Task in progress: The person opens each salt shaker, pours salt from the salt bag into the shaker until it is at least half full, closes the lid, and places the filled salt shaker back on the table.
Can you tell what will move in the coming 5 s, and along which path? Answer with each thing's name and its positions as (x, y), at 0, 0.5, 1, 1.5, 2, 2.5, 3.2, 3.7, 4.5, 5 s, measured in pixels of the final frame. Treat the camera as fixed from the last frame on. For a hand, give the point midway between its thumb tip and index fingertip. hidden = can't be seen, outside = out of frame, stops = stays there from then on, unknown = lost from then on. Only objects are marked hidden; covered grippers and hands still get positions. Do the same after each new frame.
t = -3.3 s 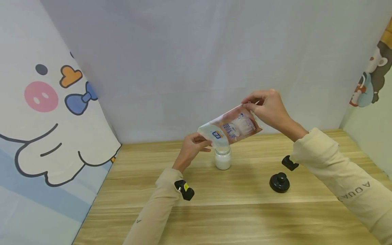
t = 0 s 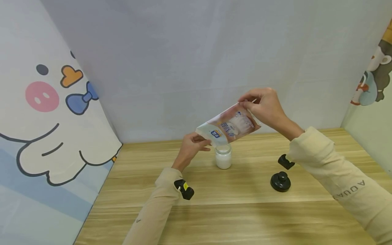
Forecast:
pink and white salt bag: (229, 125) (228, 125) (227, 126) (227, 127) (228, 128) (233, 130) (241, 134) (240, 137) (238, 145) (233, 163)
left hand: (208, 138) (207, 137) (206, 138) (206, 139) (206, 139) (209, 138) (211, 133) (212, 127) (218, 121) (218, 129)
right hand: (235, 103) (234, 103) (233, 104) (232, 105) (234, 107) (247, 110) (263, 123) (264, 135) (257, 157) (251, 184)

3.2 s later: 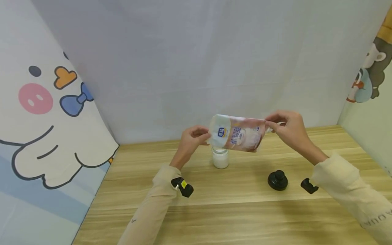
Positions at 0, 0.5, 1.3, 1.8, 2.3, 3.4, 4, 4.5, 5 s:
pink and white salt bag: (237, 133) (236, 136) (234, 144) (229, 163) (228, 176) (228, 193) (229, 202) (228, 205) (228, 208)
left hand: (207, 133) (208, 127) (214, 120) (213, 129) (215, 141) (213, 160) (215, 169) (214, 173) (213, 175)
right hand: (259, 122) (260, 134) (254, 156) (247, 183) (246, 198) (248, 212) (249, 222) stops

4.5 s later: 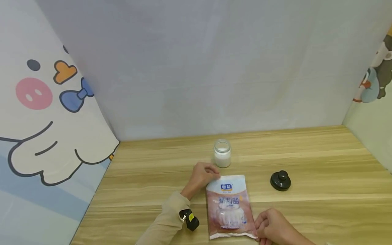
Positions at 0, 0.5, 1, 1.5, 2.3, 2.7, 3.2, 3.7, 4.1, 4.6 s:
black salt shaker lid: (281, 181) (281, 181) (281, 181) (281, 181) (281, 181) (278, 180) (277, 178) (276, 174) (271, 161) (251, 144)
left hand: (216, 172) (214, 174) (211, 165) (210, 154) (214, 150) (216, 149) stops
right hand: (249, 226) (248, 224) (251, 213) (262, 196) (276, 180) (271, 176) (268, 175) (269, 170) (264, 158) (245, 143)

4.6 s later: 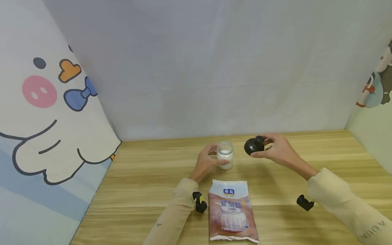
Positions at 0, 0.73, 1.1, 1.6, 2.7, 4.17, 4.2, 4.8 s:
black salt shaker lid: (254, 146) (234, 141) (228, 143) (225, 145) stops
right hand: (248, 145) (229, 140) (223, 142) (220, 145) stops

